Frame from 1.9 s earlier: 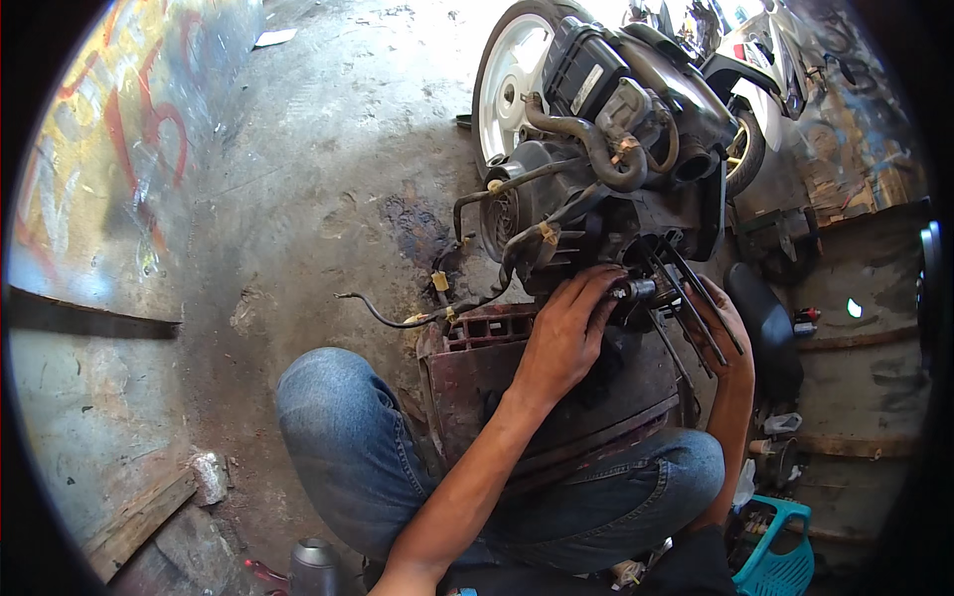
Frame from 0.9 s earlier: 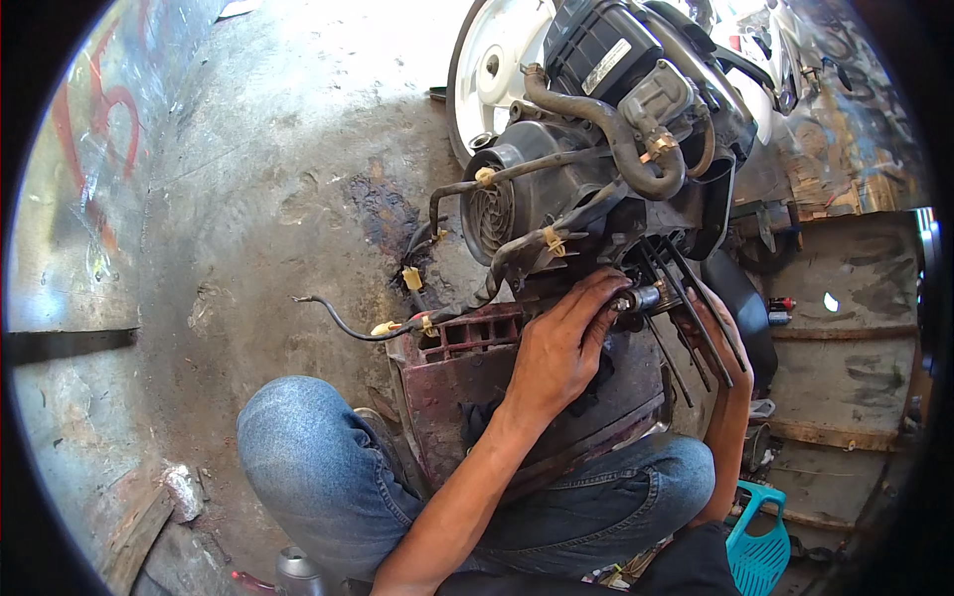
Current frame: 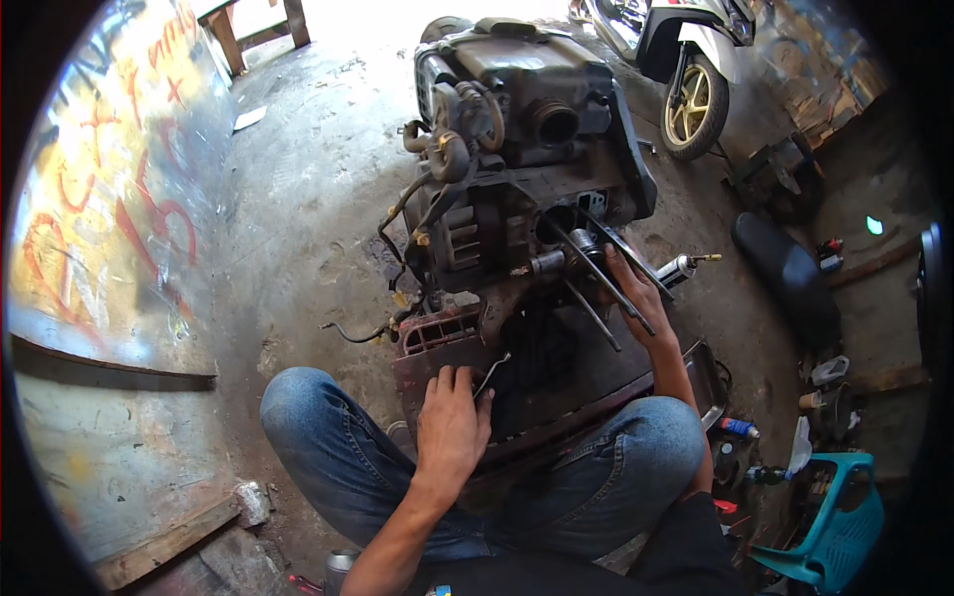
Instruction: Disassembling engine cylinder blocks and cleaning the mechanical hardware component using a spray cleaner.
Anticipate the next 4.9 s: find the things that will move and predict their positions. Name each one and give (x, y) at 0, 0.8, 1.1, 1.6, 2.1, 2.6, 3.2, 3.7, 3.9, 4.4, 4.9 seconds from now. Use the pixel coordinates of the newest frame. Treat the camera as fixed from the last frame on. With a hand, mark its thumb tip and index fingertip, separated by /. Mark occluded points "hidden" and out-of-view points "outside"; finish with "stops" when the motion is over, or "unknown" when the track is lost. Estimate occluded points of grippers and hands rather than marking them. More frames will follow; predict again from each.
small silver ring wrench: (490, 372) (493, 288) (496, 301) (516, 328) (518, 336) (504, 292) (503, 292) (510, 296) stops
left hand: (484, 389)/(475, 376) (496, 293)/(471, 267) (506, 301)/(490, 282) (501, 292)/(512, 302) (511, 296)/(514, 292) (529, 284)/(509, 264) (532, 286)/(522, 274) (533, 282)/(524, 271) (530, 280)/(521, 270) (528, 277)/(526, 276) (527, 276)/(524, 283)
right hand: (614, 253)/(606, 249) (597, 266)/(595, 246) (594, 260)/(591, 241) (594, 255)/(579, 242) (599, 256)/(587, 246) (600, 257)/(591, 238) (613, 262)/(603, 243) (617, 250)/(602, 244) (605, 258)/(596, 245) (609, 264)/(604, 248) (610, 267)/(605, 249)

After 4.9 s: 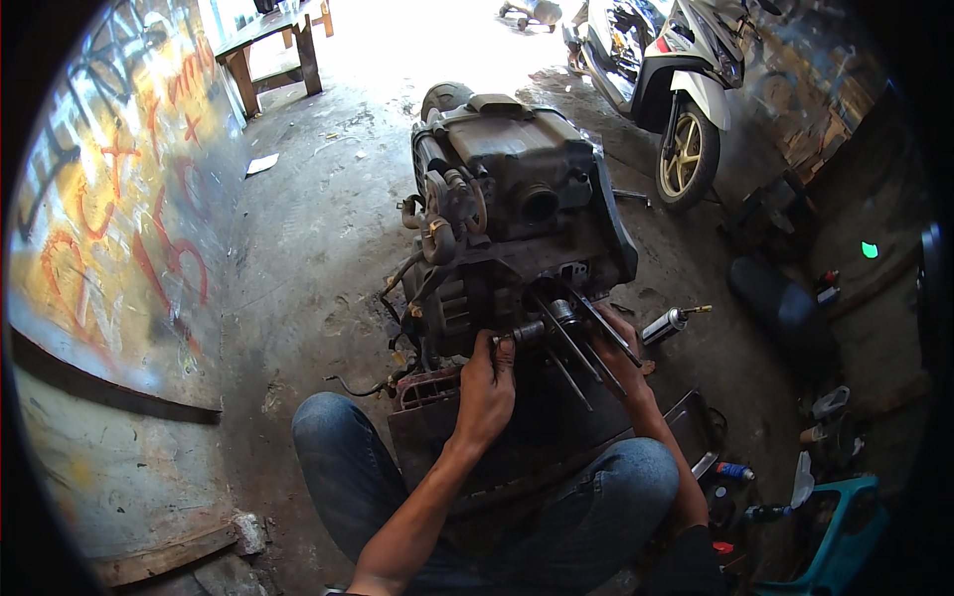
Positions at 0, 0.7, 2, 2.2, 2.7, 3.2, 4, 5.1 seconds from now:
right hand: (590, 329)/(585, 312) (584, 324)/(587, 305) (646, 283)/(628, 286) (634, 283)/(619, 285) (638, 291)/(623, 289) (649, 298)/(623, 281) (648, 305)/(622, 286) (657, 307)/(626, 290)

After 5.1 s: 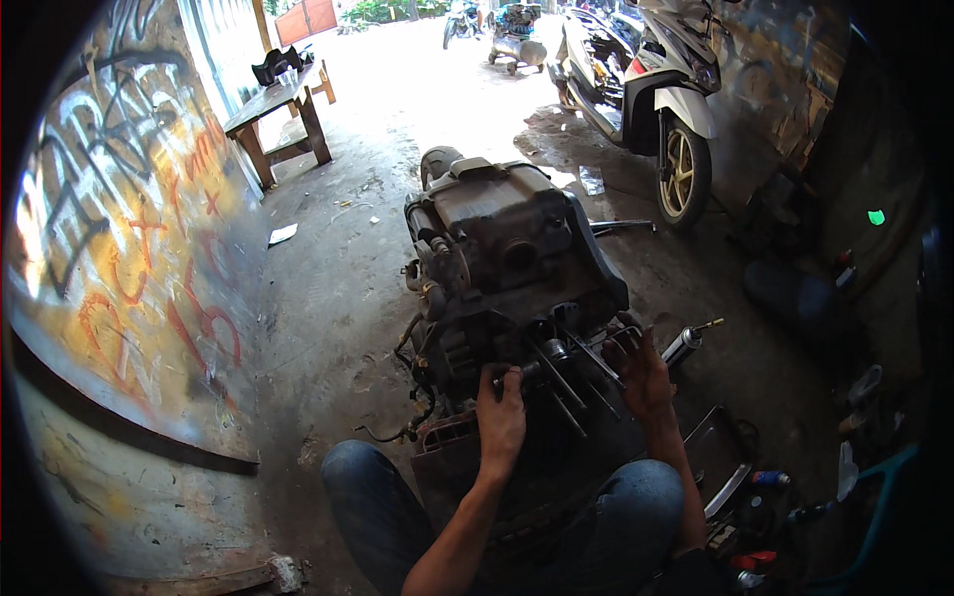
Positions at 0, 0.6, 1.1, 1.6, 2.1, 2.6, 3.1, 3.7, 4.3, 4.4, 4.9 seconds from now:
small silver ring wrench: (498, 390) (496, 382) hidden hidden hidden hidden hidden hidden (485, 449) (490, 441) (485, 422)
left hand: (514, 368)/(518, 374) (509, 363)/(511, 367) (505, 368)/(506, 366) (505, 368)/(505, 366) (509, 368)/(503, 361) (510, 362)/(500, 365) (509, 361)/(506, 367) (511, 363)/(507, 363) (472, 384)/(492, 394) (485, 374)/(496, 388) (493, 354)/(498, 380)
right hand: (655, 330)/(624, 318) (652, 322)/(628, 324) (647, 321)/(618, 319) (613, 329)/(610, 316) (626, 305)/(616, 325) (624, 310)/(622, 323) (624, 307)/(608, 314) stops

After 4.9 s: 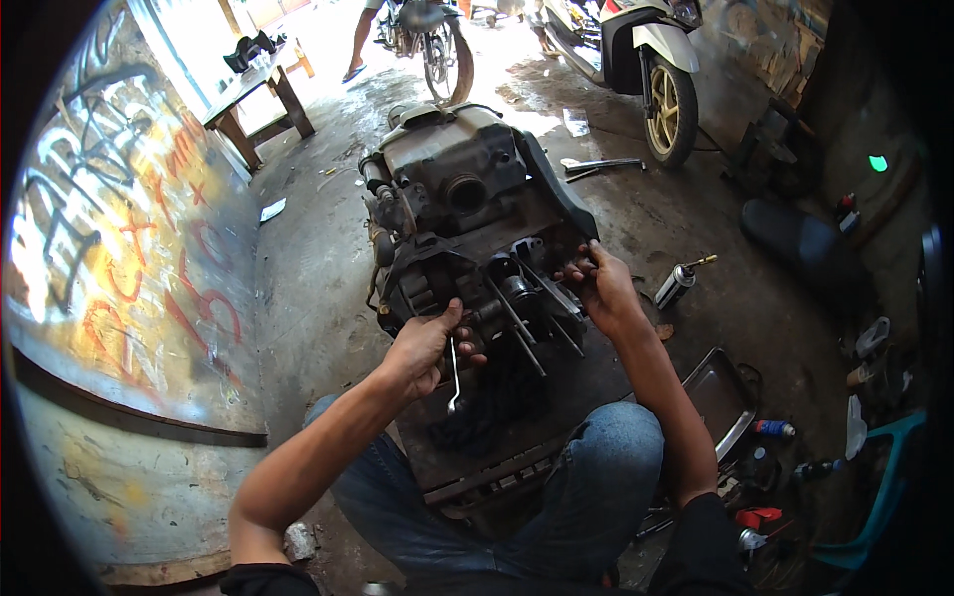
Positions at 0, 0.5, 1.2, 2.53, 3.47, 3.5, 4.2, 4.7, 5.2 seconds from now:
small silver ring wrench: (455, 368) (445, 373) hidden hidden (451, 382) (453, 381) (461, 401) hidden hidden
left hand: (457, 298)/(466, 325) (462, 303)/(468, 330) (463, 320)/(470, 317) (466, 303)/(478, 331) (453, 302)/(470, 326) (456, 300)/(470, 325) (465, 305)/(470, 335) (474, 316)/(482, 322) (483, 319)/(490, 321)
right hand: (596, 242)/(581, 251) (597, 242)/(582, 251) (598, 236)/(586, 253) (600, 236)/(589, 251) (600, 229)/(587, 245) (600, 230)/(587, 246) (604, 232)/(591, 251) (611, 234)/(599, 249) (604, 271)/(598, 286)

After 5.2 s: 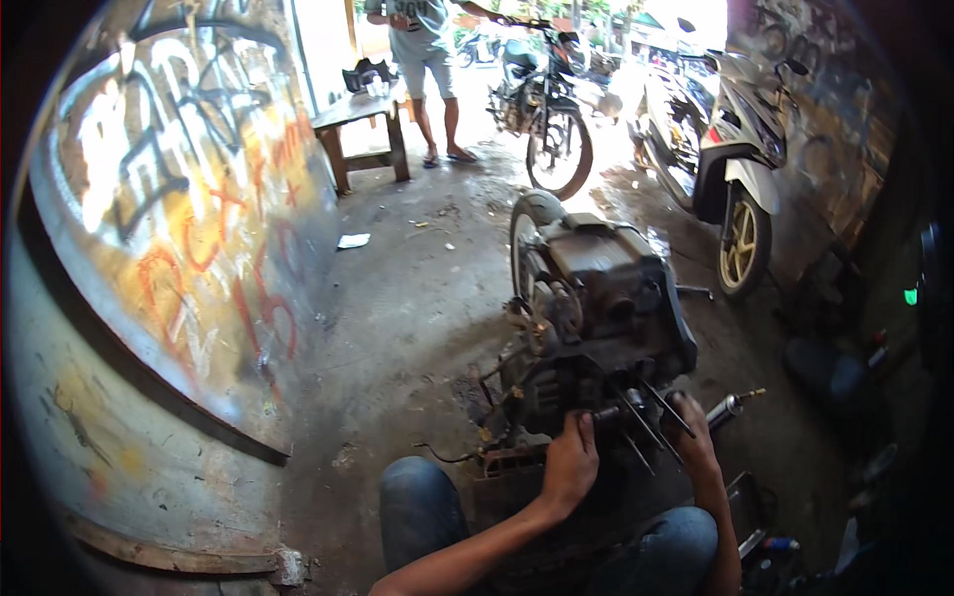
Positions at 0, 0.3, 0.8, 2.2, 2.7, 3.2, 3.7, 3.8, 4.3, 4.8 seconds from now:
right hand: (686, 392)/(677, 404) (651, 399)/(650, 391) (650, 413)/(643, 409) (662, 395)/(650, 406) (654, 401)/(648, 395) (657, 395)/(648, 397) (663, 400)/(650, 397) (652, 403)/(640, 398) (667, 416)/(660, 396) (643, 406)/(638, 395)

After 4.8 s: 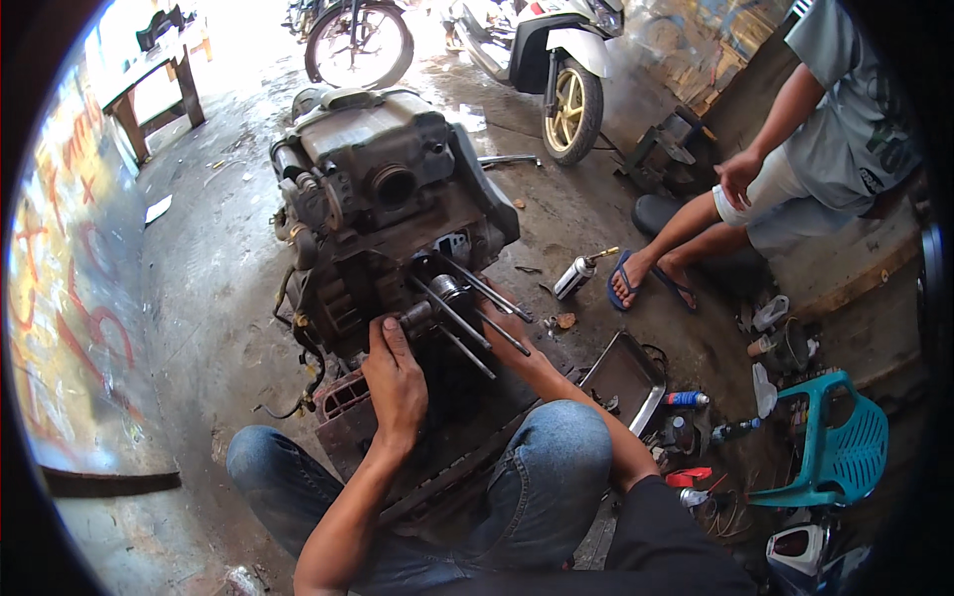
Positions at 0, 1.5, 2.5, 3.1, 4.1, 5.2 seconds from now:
small silver ring wrench: hidden (425, 415) hidden (415, 403) (386, 343) (387, 353)
left hand: (390, 320)/(400, 331) (386, 312)/(410, 339) (386, 317)/(396, 333) (384, 304)/(407, 345) (401, 345)/(393, 344) (397, 352)/(404, 354)
right hand: (477, 291)/(468, 279) (487, 284)/(471, 302) (484, 289)/(477, 299) (483, 281)/(471, 303) (476, 292)/(466, 295) (485, 288)/(471, 302)

